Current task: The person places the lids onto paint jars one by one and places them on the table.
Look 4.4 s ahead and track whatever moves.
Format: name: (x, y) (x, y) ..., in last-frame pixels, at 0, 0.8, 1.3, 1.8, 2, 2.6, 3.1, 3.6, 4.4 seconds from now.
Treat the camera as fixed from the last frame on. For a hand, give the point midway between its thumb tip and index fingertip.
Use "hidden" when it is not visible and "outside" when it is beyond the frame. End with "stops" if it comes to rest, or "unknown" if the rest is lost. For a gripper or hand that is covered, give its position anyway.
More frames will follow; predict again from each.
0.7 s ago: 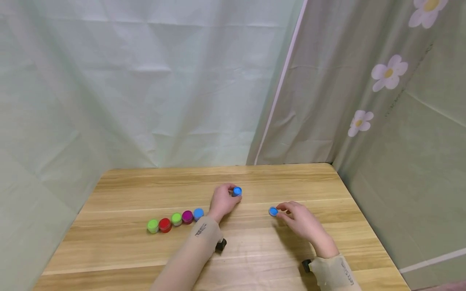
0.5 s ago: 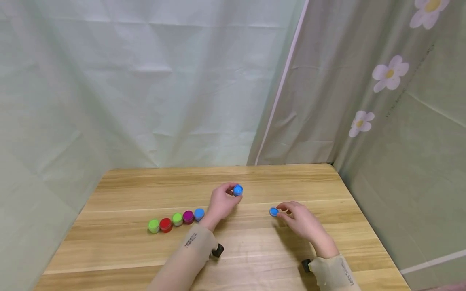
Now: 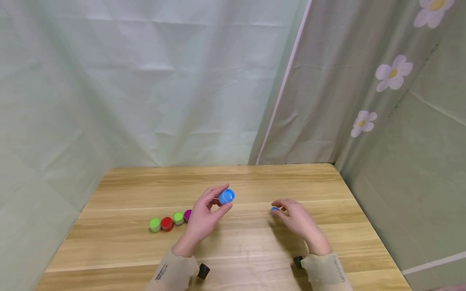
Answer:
blue paint jar: (226, 197) (225, 199) (227, 201) (230, 202) (230, 203) (231, 205) stops
blue jar lid: (275, 210) (275, 212) (275, 210) (257, 192) (250, 195) (243, 201) (241, 204) stops
left hand: (223, 196) (219, 201) (220, 203) (222, 203) (224, 204) (225, 206) stops
right hand: (265, 209) (264, 214) (262, 206) (247, 194) (239, 193) (233, 201) (230, 205) stops

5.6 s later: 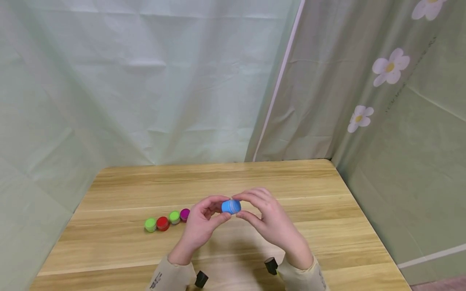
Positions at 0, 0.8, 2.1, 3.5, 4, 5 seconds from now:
blue paint jar: (228, 207) (228, 207) (228, 208) (228, 210) (229, 211) (218, 203)
blue jar lid: (236, 206) (236, 207) (236, 207) (236, 208) (237, 208) (220, 200)
right hand: (227, 208) (227, 207) (227, 206) (226, 211) (227, 212) (241, 196)

